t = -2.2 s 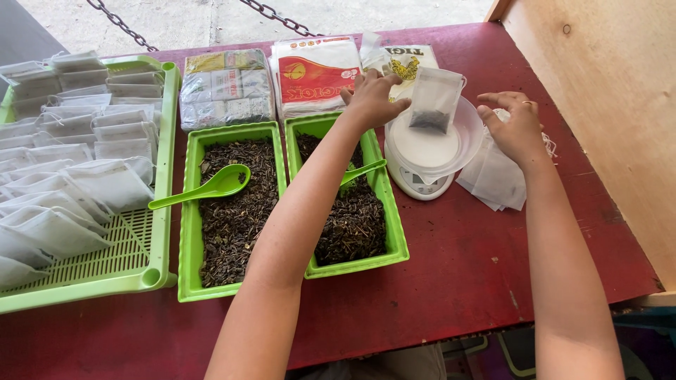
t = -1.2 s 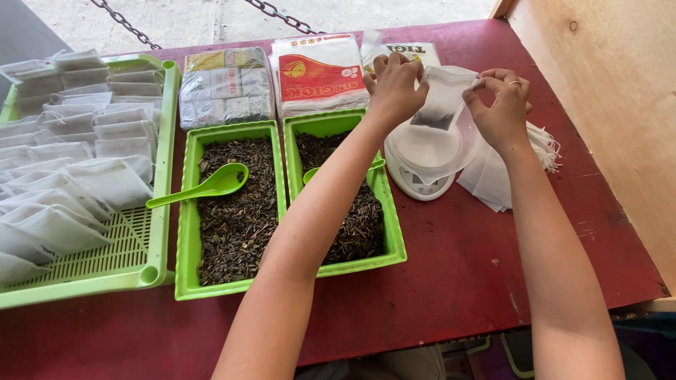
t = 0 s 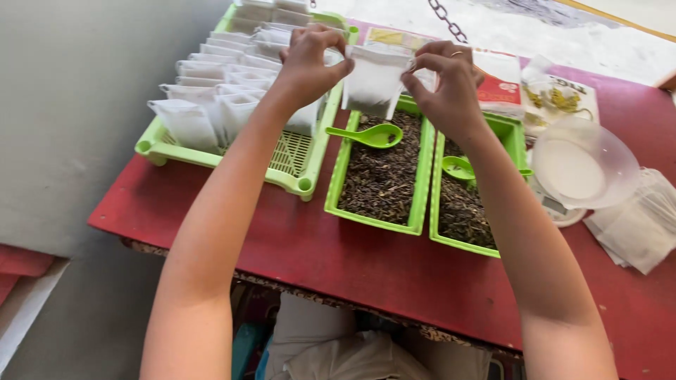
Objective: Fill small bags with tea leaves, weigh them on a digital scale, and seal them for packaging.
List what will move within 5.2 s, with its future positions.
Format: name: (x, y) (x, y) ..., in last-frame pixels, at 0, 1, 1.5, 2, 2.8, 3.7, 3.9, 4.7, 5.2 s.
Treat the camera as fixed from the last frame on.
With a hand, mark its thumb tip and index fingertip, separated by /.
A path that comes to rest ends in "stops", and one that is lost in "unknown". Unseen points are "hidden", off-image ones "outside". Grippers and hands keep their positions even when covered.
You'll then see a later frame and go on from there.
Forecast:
white drawstring tea bag: (374, 81) (294, 116) stops
white drawstring tea bag: (641, 221) (641, 221) (641, 221) (641, 221) (637, 234) (624, 114) (540, 105) (484, 132) (464, 145)
left hand: (353, 65)/(348, 62) (269, 95)/(274, 84) (405, 73)/(417, 62) (623, 170)/(628, 171) (619, 202)/(632, 201) (606, 89)/(606, 86) (536, 81)/(532, 71) (475, 118)/(469, 109) (461, 123)/(458, 122)
right hand: (402, 79)/(408, 77) (318, 108)/(319, 97) (562, 156)/(552, 183) outside/(670, 203) (661, 230)/(663, 230) (654, 111)/(658, 103) (571, 92)/(576, 88) (484, 118)/(496, 118) (472, 142)/(475, 126)

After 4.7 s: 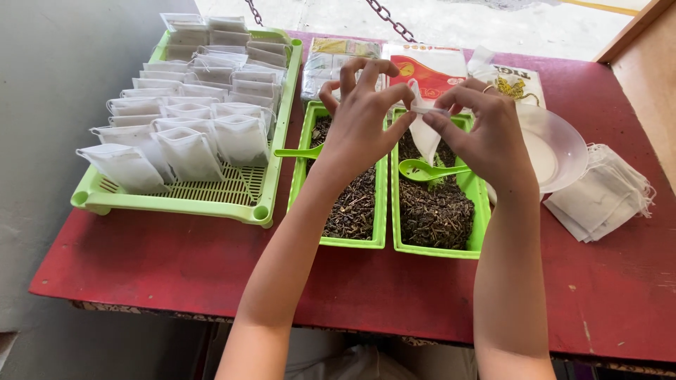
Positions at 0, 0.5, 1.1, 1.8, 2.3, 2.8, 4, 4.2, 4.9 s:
white drawstring tea bag: (425, 131) (406, 147) (418, 129) (415, 138) (416, 139) (421, 112) (423, 122) (420, 123) (413, 130)
left hand: (415, 117)/(408, 109) (402, 124)/(398, 123) (390, 118)/(388, 118) (410, 118)/(402, 117) (407, 116)/(400, 117) (409, 109)/(398, 108) (439, 156)/(435, 99) (430, 156)/(419, 126) (434, 159)/(426, 115)
right hand: (423, 116)/(435, 115) (413, 142)/(413, 126) (441, 120)/(449, 114) (436, 127)/(443, 116) (429, 121)/(441, 118) (445, 105)/(453, 97) (440, 122)/(447, 106) (441, 121)/(449, 103) (432, 134)/(436, 114)

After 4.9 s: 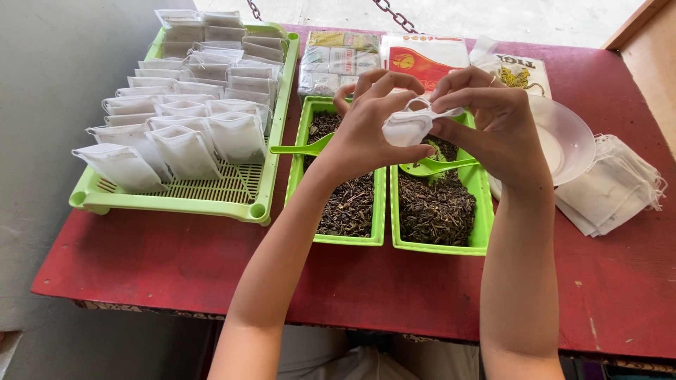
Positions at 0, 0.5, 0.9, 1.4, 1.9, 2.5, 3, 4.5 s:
white drawstring tea bag: (409, 125) (402, 112) (386, 113) (387, 116) (390, 119) (387, 134) (386, 142) (422, 129)
green plastic spoon: (434, 167) (434, 167) (434, 165) (440, 149) (433, 132) (453, 157) (466, 138) (471, 103)
left hand: (432, 154)/(422, 108) (394, 141)/(384, 95) (375, 138)/(370, 97) (377, 140)/(371, 102) (381, 143)/(375, 105) (377, 159)/(371, 129) (373, 165)/(366, 141) (430, 159)/(407, 145)
right hand: (428, 128)/(432, 107) (465, 125)/(464, 95) (460, 169)/(462, 161) (460, 131)/(461, 131) (444, 128)/(447, 124) (465, 133)/(499, 149) (496, 103)/(505, 120) (511, 88)/(511, 96)

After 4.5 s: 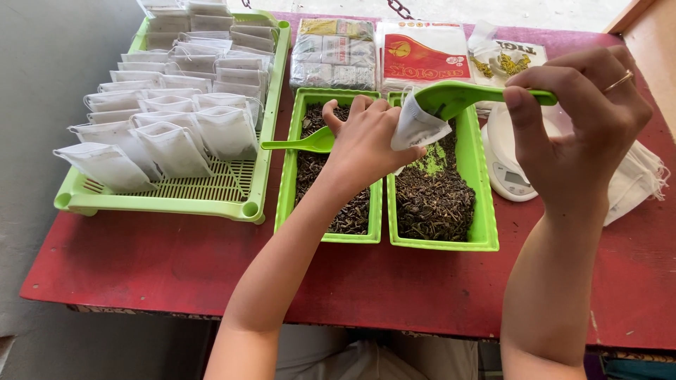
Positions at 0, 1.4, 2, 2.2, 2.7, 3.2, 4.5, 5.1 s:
white drawstring tea bag: (418, 122) (398, 108) (408, 112) (409, 113) (423, 106) (422, 102) (432, 90) (441, 78)
green plastic spoon: (469, 96) (433, 157) stops
left hand: (427, 153)/(403, 139) (401, 136)/(379, 124) (416, 138)/(390, 125) (424, 146)/(390, 127) (417, 148)/(402, 122) (417, 139)/(389, 142) (419, 132)/(406, 137) (410, 129)/(407, 133)
right hand: (511, 80)/(511, 88) (465, 136)/(471, 140) (420, 135)/(423, 117) (424, 117)/(428, 107) (456, 97)/(457, 92) (461, 88)/(468, 71) (429, 135)/(425, 114) (434, 120)/(436, 108)

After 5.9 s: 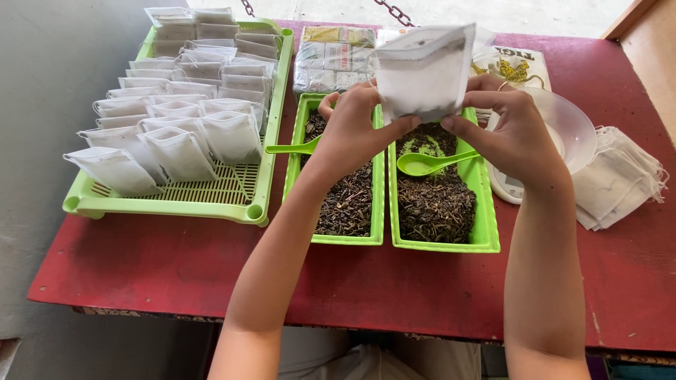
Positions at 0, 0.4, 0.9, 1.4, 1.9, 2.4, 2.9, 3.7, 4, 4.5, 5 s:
white drawstring tea bag: (424, 75) (437, 74) (442, 68) (429, 74) (430, 71) (443, 91) (440, 102) (427, 131) (439, 128) (445, 126) (430, 127)
left hand: (419, 119)/(396, 126) (424, 127)/(411, 116) (416, 124)/(407, 123) (428, 128)/(407, 131) (426, 124)/(404, 128) (433, 125)/(420, 137) (431, 136)/(415, 137) (426, 124)/(418, 123) (436, 132)/(425, 107) (443, 126)/(394, 104) (418, 109)/(411, 110)
right hand: (442, 124)/(440, 108) (449, 112)/(449, 90) (452, 112)/(455, 92) (443, 117)/(445, 103) (443, 112)/(439, 94) (444, 115)/(444, 104) (439, 126)/(438, 105) (441, 125)/(440, 108) (440, 121)/(450, 105) (438, 117)/(453, 107) (431, 140)/(439, 104)

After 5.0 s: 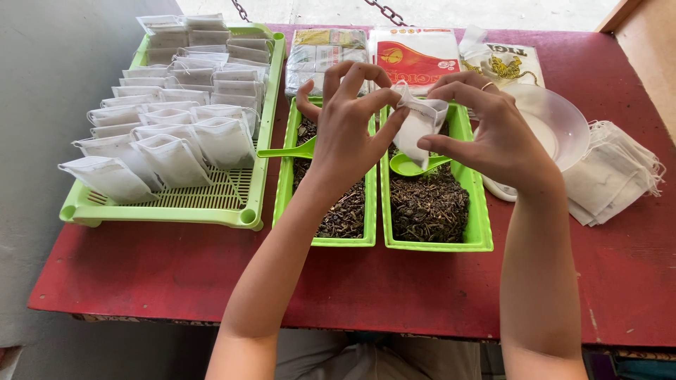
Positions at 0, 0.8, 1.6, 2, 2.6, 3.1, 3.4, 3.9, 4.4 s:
white drawstring tea bag: (418, 128) (415, 138) (409, 154) (411, 139) (398, 120) (382, 111) (381, 113) (392, 125) (383, 138)
green plastic spoon: (425, 164) (425, 164) (425, 164) (425, 164) (426, 162) (449, 133) (455, 136) (458, 154) (485, 126)
left hand: (406, 110)/(399, 111) (416, 121)/(402, 121) (413, 134)/(408, 133) (434, 180)/(425, 111) (378, 149)/(374, 111) (362, 139)/(357, 112) (361, 141)/(356, 116) (370, 152)/(368, 125) (361, 161)/(360, 143)
right hand: (420, 140)/(427, 105) (430, 120)/(439, 107) (430, 135)/(429, 129) (441, 121)/(444, 112) (450, 157)/(451, 146) (458, 116)/(474, 102) (458, 119)/(469, 109) (462, 131)/(469, 125) (520, 90)/(527, 100)

